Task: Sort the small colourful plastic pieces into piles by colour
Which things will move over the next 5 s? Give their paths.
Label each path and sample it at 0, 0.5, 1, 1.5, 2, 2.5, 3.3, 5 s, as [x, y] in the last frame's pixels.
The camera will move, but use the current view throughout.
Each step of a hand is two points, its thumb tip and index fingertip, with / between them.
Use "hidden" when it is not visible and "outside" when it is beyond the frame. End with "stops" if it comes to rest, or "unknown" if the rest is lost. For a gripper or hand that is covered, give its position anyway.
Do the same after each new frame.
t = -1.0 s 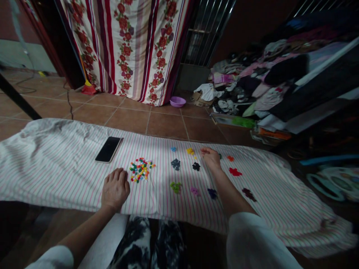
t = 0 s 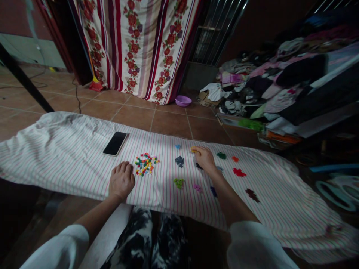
small orange plastic piece: hidden hidden hidden [158, 161] [158, 160] [158, 159] [166, 156] [240, 162]
right hand: [198, 153]/[190, 151] [165, 162]/[159, 162] [161, 163]/[157, 159] [160, 162]/[157, 161] [161, 162]/[158, 161] [163, 163]/[158, 161] [168, 159]/[164, 157] [242, 163]/[241, 162]

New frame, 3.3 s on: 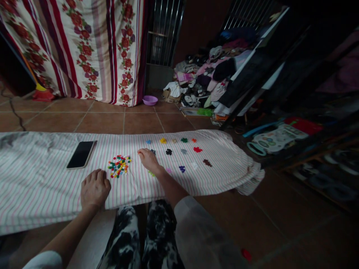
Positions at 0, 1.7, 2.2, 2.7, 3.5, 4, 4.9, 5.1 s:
small orange plastic piece: [138, 152] [198, 141] [198, 141] hidden hidden hidden hidden hidden
right hand: [140, 154]/[137, 154] [199, 142]/[198, 141] [198, 143]/[198, 140] unknown

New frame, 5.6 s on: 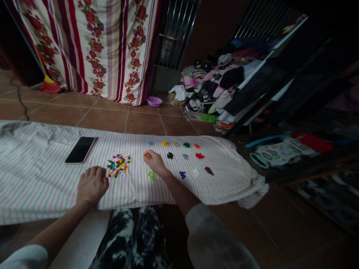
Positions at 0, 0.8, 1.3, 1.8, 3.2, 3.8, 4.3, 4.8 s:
small orange plastic piece: [145, 154] [201, 149] [198, 147] [199, 147] hidden hidden hidden hidden
right hand: [145, 158]/[144, 156] [199, 149]/[202, 149] [198, 148]/[202, 146] [199, 148]/[201, 146] [146, 158]/[143, 157] [130, 167]/[125, 165] [128, 168]/[126, 166] [129, 166]/[128, 164]

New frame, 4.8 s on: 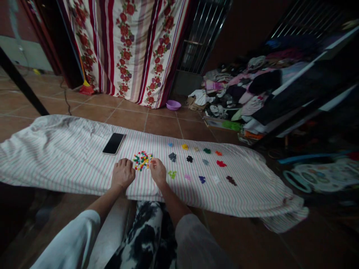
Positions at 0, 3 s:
small orange plastic piece: [151, 161] [220, 153]
right hand: [152, 163]/[151, 161] [222, 155]/[218, 152]

